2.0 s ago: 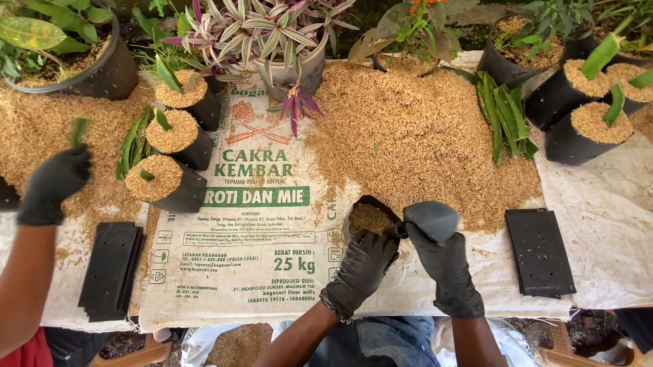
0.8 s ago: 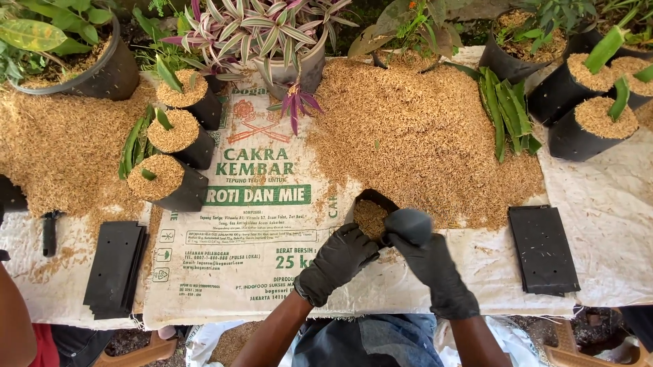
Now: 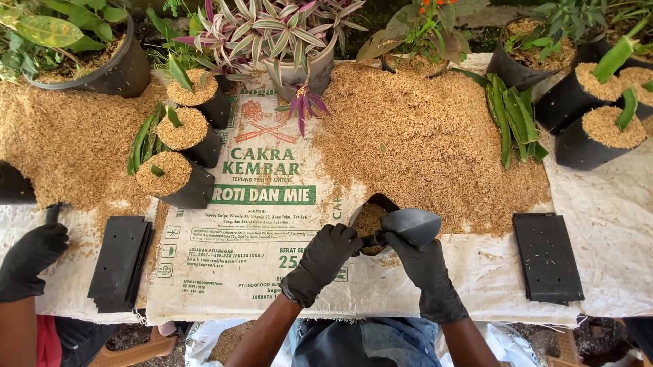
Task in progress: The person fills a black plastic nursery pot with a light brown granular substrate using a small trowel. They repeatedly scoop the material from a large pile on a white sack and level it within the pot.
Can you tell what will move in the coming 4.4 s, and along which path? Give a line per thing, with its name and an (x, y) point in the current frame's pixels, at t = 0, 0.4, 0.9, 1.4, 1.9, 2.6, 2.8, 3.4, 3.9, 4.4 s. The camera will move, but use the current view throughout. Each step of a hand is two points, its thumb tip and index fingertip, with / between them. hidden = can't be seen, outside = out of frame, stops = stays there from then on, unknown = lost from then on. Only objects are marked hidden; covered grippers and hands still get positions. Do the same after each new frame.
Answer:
small black garden trowel: (408, 225) (404, 224) (400, 224) (404, 216) (416, 214) (421, 212) (418, 213) (416, 222) (417, 226) (413, 221)
left hand: (357, 246)/(350, 247) (366, 259)/(355, 242) (356, 229)/(345, 230) (354, 217)/(346, 213) (370, 207)/(360, 197) (382, 202)/(376, 190) (398, 255)/(381, 224) (355, 240)/(354, 254) (375, 265)/(368, 250) (365, 244)/(351, 231)
right hand: (381, 237)/(391, 231) (376, 236)/(388, 226) (377, 233)/(388, 225) (380, 225)/(390, 216) (389, 212)/(400, 205) (403, 213)/(410, 213) (398, 216)/(404, 216) (405, 234)/(410, 236) (401, 242)/(406, 242) (391, 232)/(397, 231)

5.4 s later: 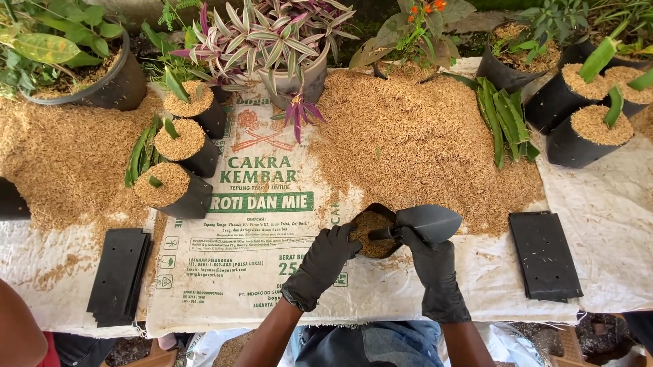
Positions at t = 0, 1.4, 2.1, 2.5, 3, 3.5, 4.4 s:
small black garden trowel: (422, 223) (424, 224) (413, 219) (416, 220) (419, 227) (408, 228) (437, 224)
left hand: (358, 254)/(351, 229) (358, 243)/(349, 225) (363, 240)/(349, 228) (357, 246)/(347, 233) (359, 243)/(352, 230) (354, 241)/(362, 232) (366, 267)/(369, 249)
right hand: (398, 232)/(409, 224) (403, 236)/(409, 233) (391, 222)/(398, 210) (395, 221)/(400, 216) (402, 234)/(406, 226) (382, 238)/(391, 229) (442, 223)/(440, 215)

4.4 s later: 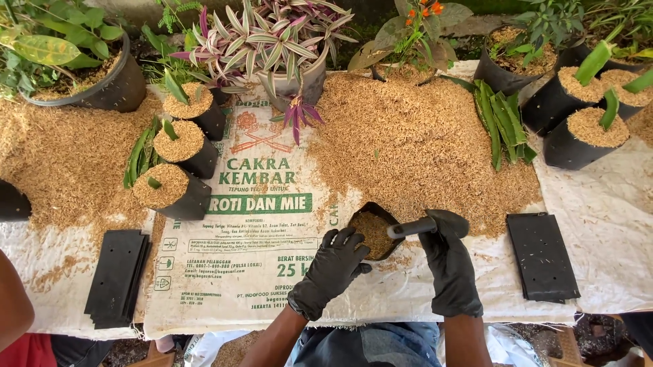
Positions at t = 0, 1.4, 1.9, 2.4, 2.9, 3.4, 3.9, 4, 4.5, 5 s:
small black garden trowel: (434, 224) (406, 216) (422, 218) (411, 228) (400, 237) (450, 243) (428, 220) (416, 215) (422, 222) (410, 231)
left hand: (364, 268)/(367, 250) (364, 270)/(364, 241) (363, 258)/(362, 240) (362, 258)/(361, 243) (356, 260)/(359, 247) (356, 258)/(362, 252) (353, 261)/(359, 251) (355, 259)/(358, 250) stops
right hand: (438, 223)/(437, 216) (410, 218)/(409, 216) (425, 224)/(434, 213) (432, 247)/(434, 230) (419, 255)/(420, 235) (481, 277)/(483, 256) (441, 235)/(443, 232) (428, 226)/(434, 220) (441, 233)/(444, 221) (441, 253)/(437, 232)

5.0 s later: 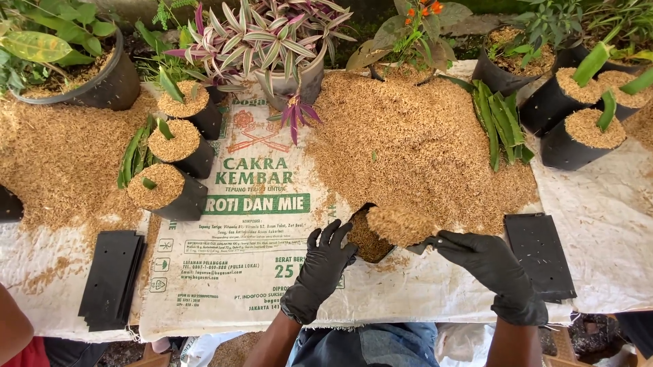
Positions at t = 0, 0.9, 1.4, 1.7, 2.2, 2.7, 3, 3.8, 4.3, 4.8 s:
small black garden trowel: (409, 233) (428, 248) (430, 191) (460, 206) (415, 229) (418, 225) (423, 229) (418, 235) (408, 239) (397, 241)
left hand: (352, 256)/(355, 249) (350, 257)/(355, 250) (354, 261)/(352, 252) (352, 259)/(353, 252) (351, 258)/(352, 251) (354, 257)/(351, 253) (354, 261)/(350, 257) (372, 271)/(363, 261) (357, 259)/(363, 260) (358, 257)/(356, 252)
right hand: (440, 255)/(436, 234) (460, 274)/(455, 255) (434, 227)/(426, 221) (411, 222)/(417, 206) (387, 242)/(395, 219) (388, 231)/(399, 217) (390, 234)/(400, 222) (387, 244)/(398, 231) (381, 247)/(391, 233) (371, 256)/(378, 237)

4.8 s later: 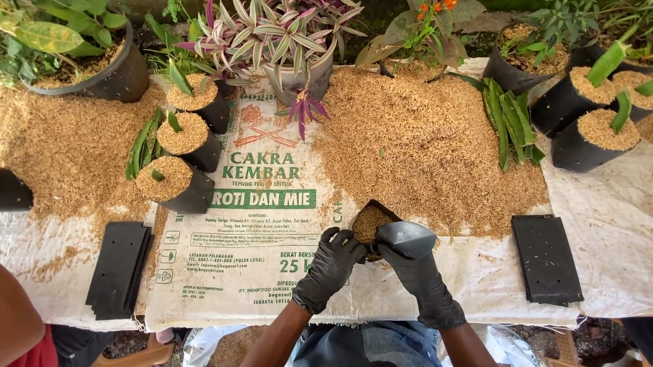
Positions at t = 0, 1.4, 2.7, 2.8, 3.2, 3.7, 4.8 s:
small black garden trowel: (404, 239) (443, 230) (425, 217) (423, 217) (413, 218) (408, 227) (421, 237)
left hand: (364, 254)/(362, 249) (397, 262)/(392, 254) (384, 207)/(373, 200) (371, 206)/(364, 200) (365, 214)/(350, 213) (360, 223)/(349, 229) (355, 234)/(351, 239)
right hand: (378, 253)/(385, 235) (406, 240)/(412, 230) (398, 214)/(406, 202) (394, 215)/(405, 204) (382, 214)/(386, 205) (382, 232)/(388, 220) (396, 243)/(405, 228)

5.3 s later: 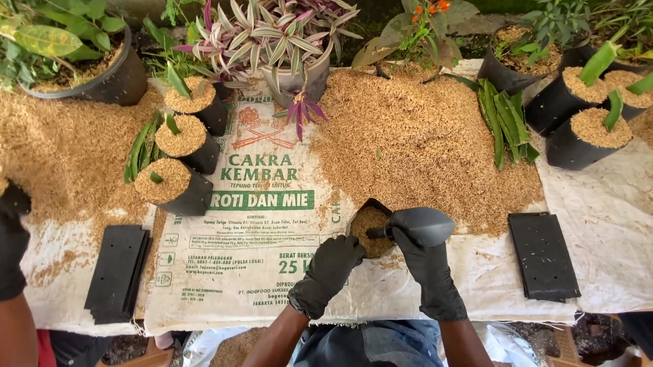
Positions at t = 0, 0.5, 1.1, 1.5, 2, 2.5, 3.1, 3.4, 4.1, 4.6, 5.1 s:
small black garden trowel: (417, 226) (426, 226) (422, 223) (420, 227) (460, 228) (450, 212) (423, 207) (411, 202) (409, 230) (423, 237) (453, 184)
left hand: (364, 253)/(356, 248) (371, 264)/(361, 254) (363, 263)/(355, 252) (371, 258)/(389, 249) (379, 266)/(389, 261) (363, 258)/(367, 247) (351, 250)/(361, 241) (351, 251)/(361, 244) (360, 252)/(359, 241) (354, 256)/(357, 244) (352, 254)/(360, 249)
right hand: (389, 231)/(396, 220) (400, 231)/(408, 222) (392, 226)/(401, 211) (396, 236)/(411, 214) (438, 224)/(435, 216) (446, 247)/(441, 251) (429, 223)/(432, 223) (426, 213)/(430, 205) (430, 250)/(431, 229) (453, 263)/(456, 250) (417, 215)/(418, 199)

